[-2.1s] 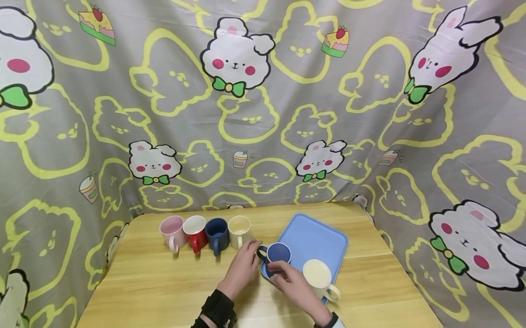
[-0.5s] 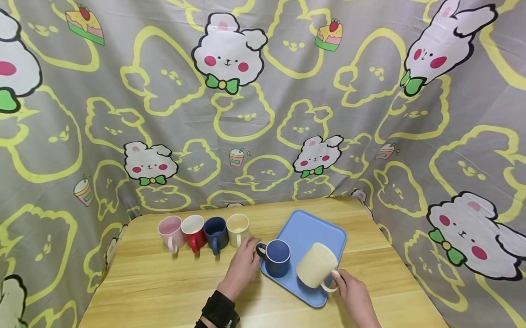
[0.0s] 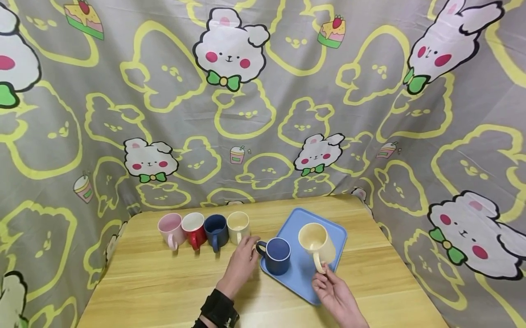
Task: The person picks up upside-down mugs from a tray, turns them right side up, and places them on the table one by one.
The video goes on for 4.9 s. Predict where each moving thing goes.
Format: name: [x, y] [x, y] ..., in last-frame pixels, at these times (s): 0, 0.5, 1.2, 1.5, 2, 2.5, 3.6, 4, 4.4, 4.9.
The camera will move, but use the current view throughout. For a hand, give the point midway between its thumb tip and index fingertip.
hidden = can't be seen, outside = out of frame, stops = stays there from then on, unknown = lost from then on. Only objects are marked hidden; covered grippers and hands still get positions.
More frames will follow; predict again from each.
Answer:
cream mug: [317, 243] [308, 241] [293, 239] [285, 237] [251, 244] [186, 265] [162, 262] stops
left hand: [264, 244] [282, 254] [303, 259] [290, 258] [256, 270] [195, 287] [170, 277] [168, 275] [161, 276] [240, 277]
right hand: [332, 266] [319, 263] [304, 261] [295, 260] [284, 267] [314, 269] [327, 276] [321, 273] [319, 271] [314, 272]

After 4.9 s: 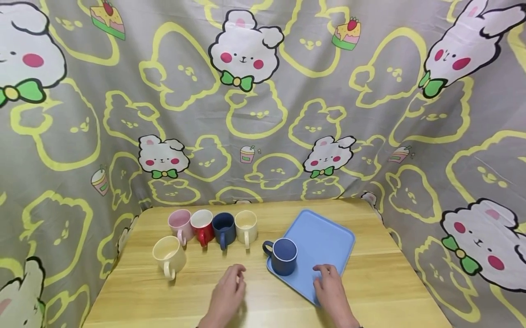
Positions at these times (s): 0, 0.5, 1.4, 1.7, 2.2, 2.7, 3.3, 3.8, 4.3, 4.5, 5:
dark blue mug: [284, 256] [284, 256] [287, 257] [289, 255] [293, 252] [288, 253] [285, 254] [285, 251] [280, 252] [276, 258] [237, 266]
left hand: [247, 275] [271, 250] [276, 256] [277, 262] [287, 270] [290, 275] [288, 275] [291, 276] [272, 279] [249, 283] [200, 285]
right hand: [321, 275] [320, 275] [320, 277] [319, 277] [316, 275] [313, 274] [300, 271] [294, 277] [290, 276] [284, 282] [246, 290]

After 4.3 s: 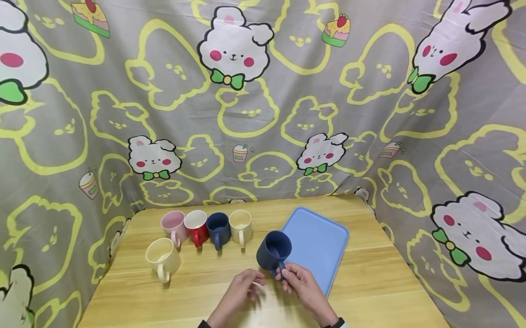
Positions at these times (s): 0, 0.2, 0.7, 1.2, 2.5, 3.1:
dark blue mug: [274, 251] [271, 258] [232, 267] [203, 264] [194, 257] [192, 257]
left hand: [267, 278] [245, 282] [195, 287] [185, 281] [190, 285] [199, 286]
right hand: [285, 274] [279, 280] [241, 290] [208, 286] [188, 280] [191, 280]

